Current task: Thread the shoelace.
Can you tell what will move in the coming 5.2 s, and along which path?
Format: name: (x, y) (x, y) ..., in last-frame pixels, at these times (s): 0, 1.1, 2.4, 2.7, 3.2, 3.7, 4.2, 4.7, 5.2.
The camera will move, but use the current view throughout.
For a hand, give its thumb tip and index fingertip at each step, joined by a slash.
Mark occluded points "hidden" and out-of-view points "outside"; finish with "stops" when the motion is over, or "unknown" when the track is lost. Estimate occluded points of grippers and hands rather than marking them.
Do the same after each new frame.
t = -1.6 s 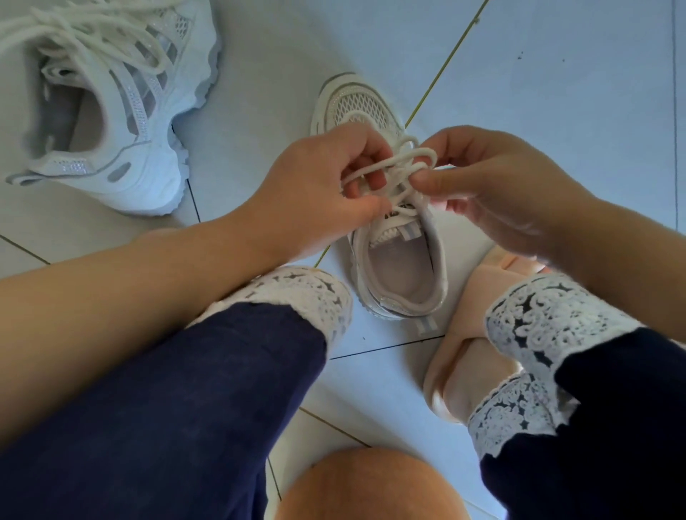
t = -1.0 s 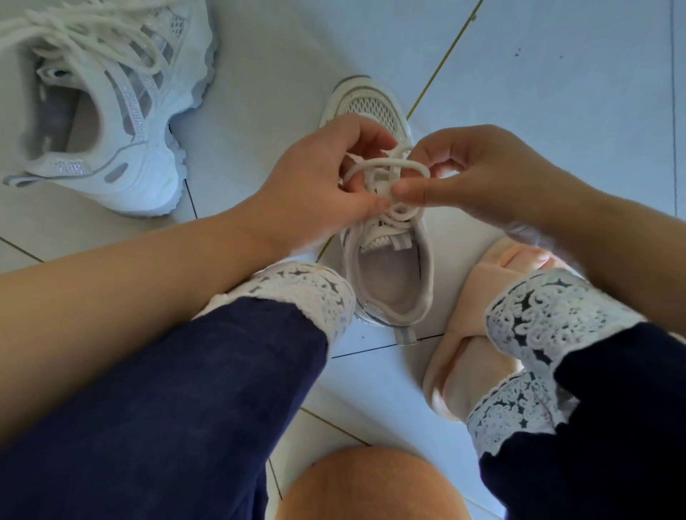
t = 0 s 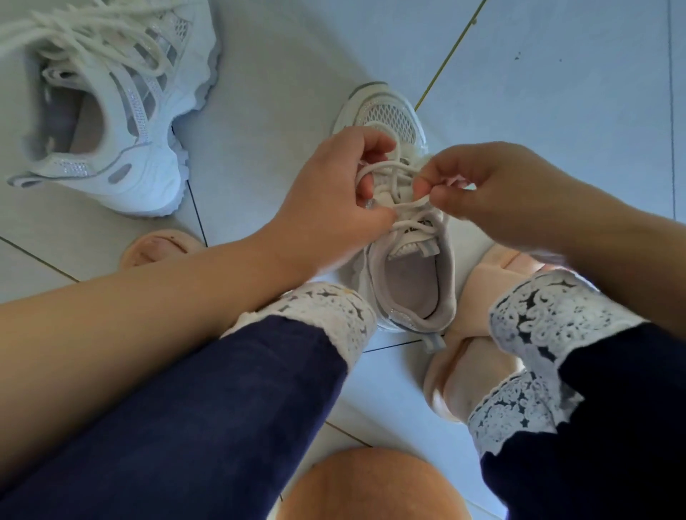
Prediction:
white mesh sneaker: (397, 209) (389, 207) (375, 209) (384, 211) (373, 211) (369, 211) (365, 214) (369, 204) (379, 202)
white shoelace: (399, 191) (398, 191) (393, 184) (399, 189) (382, 190) (376, 188) (371, 191) (375, 188) (384, 182)
left hand: (389, 211)/(393, 148) (380, 211)/(387, 157) (354, 201)/(363, 155) (361, 206)/(370, 153) (356, 181)/(350, 140) (336, 185)/(335, 171) (346, 187)/(339, 187) (358, 220)/(333, 189) (329, 224)/(331, 234)
right hand: (418, 189)/(413, 198) (425, 195)/(415, 216) (454, 147)/(459, 156) (451, 137)/(452, 139) (419, 193)/(413, 161) (449, 168)/(451, 175) (402, 183)/(412, 180) (415, 208)/(422, 173) (479, 185)/(472, 186)

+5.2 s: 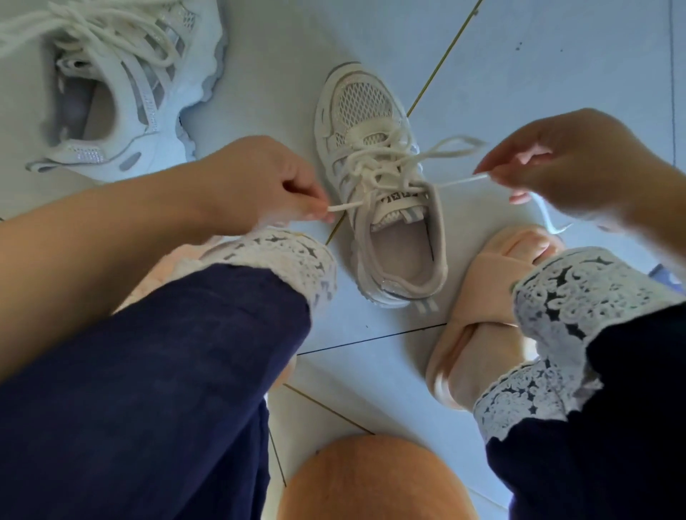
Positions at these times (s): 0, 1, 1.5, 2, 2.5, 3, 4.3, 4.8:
white mesh sneaker: (382, 188) (345, 189) (344, 184) (340, 193) (337, 191) (338, 199) (356, 180) (360, 177)
white shoelace: (386, 168) (361, 180) (346, 180) (342, 184) (337, 178) (337, 186) (356, 176) (367, 166)
left hand: (332, 208)/(335, 218) (327, 203)/(317, 202) (299, 203)/(296, 210) (336, 204)/(316, 210) (293, 226)/(278, 231) (287, 235)/(277, 244) (348, 200)/(328, 192) (357, 194)/(358, 178)
right hand: (480, 171)/(472, 171) (455, 208)/(451, 197) (459, 176)/(469, 179) (363, 189)/(368, 183) (471, 147)/(471, 151) (483, 158)/(482, 162) (367, 193)/(386, 184) (357, 191)/(374, 192)

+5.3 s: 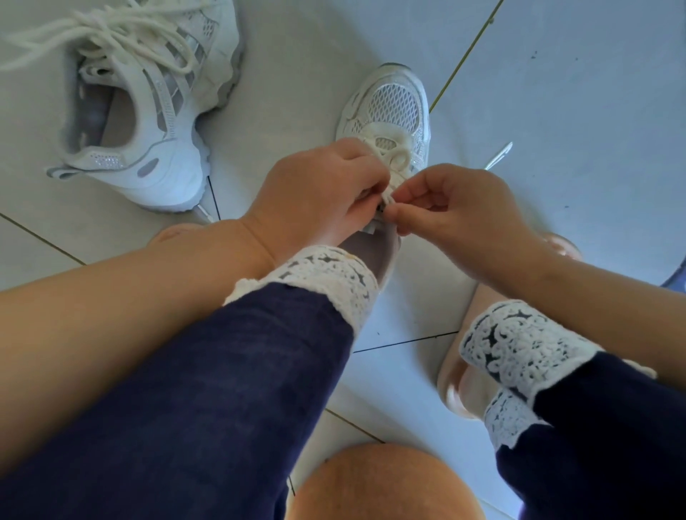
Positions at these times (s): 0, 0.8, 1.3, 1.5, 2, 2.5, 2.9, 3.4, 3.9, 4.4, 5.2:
white mesh sneaker: (383, 182) (379, 196) (377, 196) (379, 198) (375, 200) (369, 216) (377, 206) (379, 213) (380, 214) (380, 215) (380, 226)
white shoelace: (390, 182) (382, 188) (379, 185) (381, 188) (388, 194) (374, 211) (379, 201) (383, 204) (384, 211) (383, 205) (380, 224)
left hand: (385, 192)/(380, 182) (360, 199)/(360, 198) (372, 201)/(361, 194) (356, 192)/(347, 194) (377, 195)/(386, 175) (375, 244)/(366, 214) (367, 242)/(367, 205) (372, 230)/(385, 200) (376, 237)/(390, 199) (381, 225)/(362, 188) (389, 198)/(363, 173)
right hand: (377, 210)/(388, 203) (401, 203)/(403, 206) (380, 209)/(399, 211) (398, 202)/(416, 205) (405, 186)/(401, 186) (382, 202)/(360, 187) (391, 199)/(373, 186) (395, 216)/(403, 212) (400, 230)/(395, 206) (378, 232)/(405, 198) (373, 205)/(397, 214)

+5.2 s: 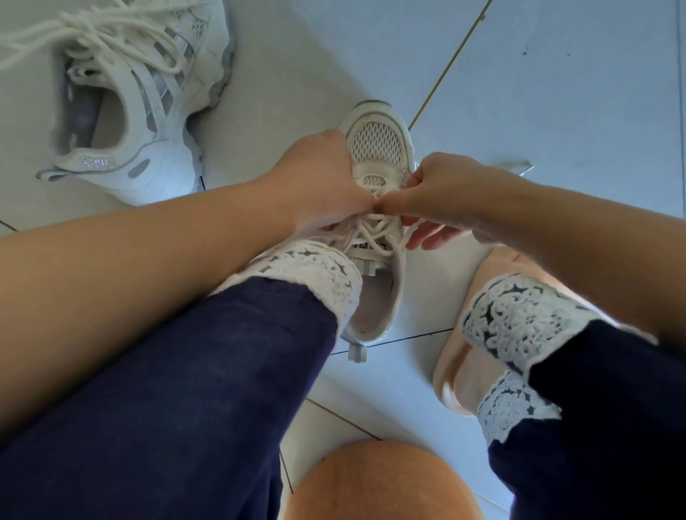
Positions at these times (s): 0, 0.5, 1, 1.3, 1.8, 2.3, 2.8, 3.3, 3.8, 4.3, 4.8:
white mesh sneaker: (373, 225) (371, 243) (369, 248) (370, 250) (365, 250) (372, 244) (373, 212) (374, 195) (377, 198) (378, 198) (377, 190)
white shoelace: (373, 223) (374, 230) (371, 242) (371, 244) (370, 234) (383, 231) (378, 203) (374, 190) (378, 191) (383, 190) (415, 121)
left hand: (381, 197)/(356, 173) (368, 230)/(351, 211) (371, 220)/(344, 191) (369, 229)/(347, 192) (345, 215)/(371, 201) (367, 209)/(372, 205) (357, 176)/(366, 169) (347, 172)/(380, 167) (344, 175)/(369, 161) (348, 199)/(336, 225) (441, 142)/(404, 168)
right hand: (365, 204)/(389, 213) (387, 236)/(391, 234) (371, 229)/(385, 234) (377, 226)/(390, 239) (377, 222)/(388, 203) (388, 218)/(388, 206) (405, 181)/(383, 172) (413, 182)/(379, 169) (447, 178)/(391, 171) (478, 153)/(507, 129) (397, 67)/(432, 6)

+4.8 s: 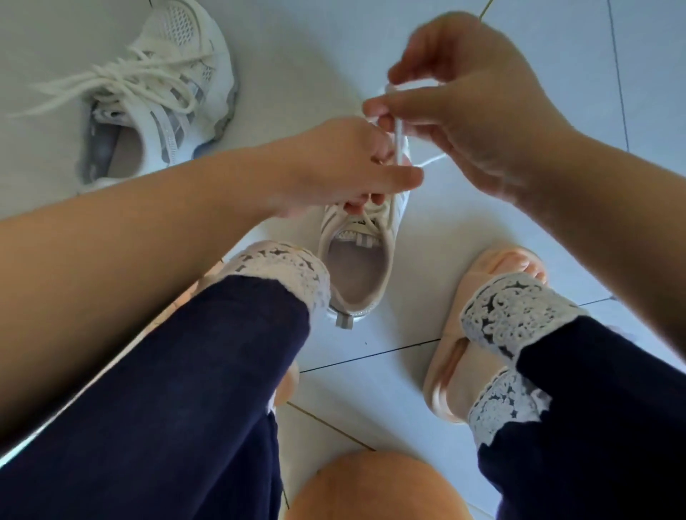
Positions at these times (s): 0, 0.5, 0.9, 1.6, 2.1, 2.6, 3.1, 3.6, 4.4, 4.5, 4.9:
white shoelace: (394, 155) (384, 193) (381, 188) (356, 183) (357, 182) (360, 191) (363, 202) (362, 202) (358, 178) stops
left hand: (416, 172)/(386, 193) (370, 178)/(388, 177) (369, 152)/(377, 147) (294, 156)/(295, 188) (330, 142)/(341, 157) (287, 134)/(297, 144) (336, 220)/(323, 194) (301, 240)/(295, 261) (359, 178)/(376, 158) (363, 178)/(377, 162) (365, 172)/(378, 168)
right hand: (378, 114)/(404, 69) (409, 238)/(417, 223) (393, 180)/(370, 163) (480, 140)/(476, 155) (367, 165)/(341, 154) (438, 208)/(443, 203) (395, 226)/(395, 212) (419, 166)/(402, 142) (350, 184)/(362, 181) (355, 184)/(360, 182) (360, 183)/(363, 184)

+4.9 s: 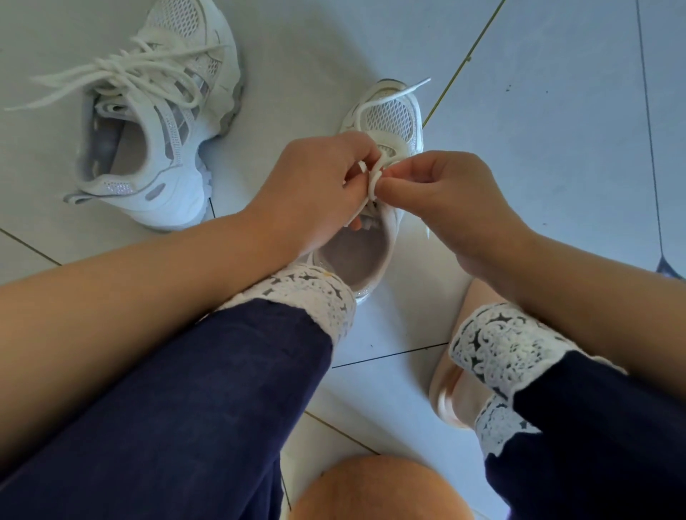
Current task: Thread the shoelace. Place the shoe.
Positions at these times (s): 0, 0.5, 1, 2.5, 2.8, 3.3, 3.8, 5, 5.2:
white mesh sneaker: (369, 193) (369, 193) (369, 193) (369, 193) (369, 193) (359, 201) (358, 136) (395, 119) (395, 117)
white mesh sneaker: (159, 114) (159, 114) (159, 114) (159, 114) (159, 114) (149, 104) (222, 117) (290, 113) (289, 112)
white shoelace: (373, 175) (376, 178) (378, 177) (380, 186) (375, 189) (417, 97) stops
left hand: (376, 172)/(389, 168) (374, 172)/(391, 163) (331, 184)/(333, 185) (332, 190)/(339, 186) (316, 192)/(327, 185) (182, 198)/(141, 155) (309, 179)/(279, 178) (340, 197)/(325, 108) (342, 199)/(324, 114)
right hand: (371, 183)/(374, 184) (378, 178)/(382, 188) (427, 172)/(424, 171) (451, 161)/(456, 163) (434, 194)/(442, 185) (375, 239)/(395, 165) (401, 156)/(393, 90) (343, 177)/(386, 153) (358, 174)/(393, 145)

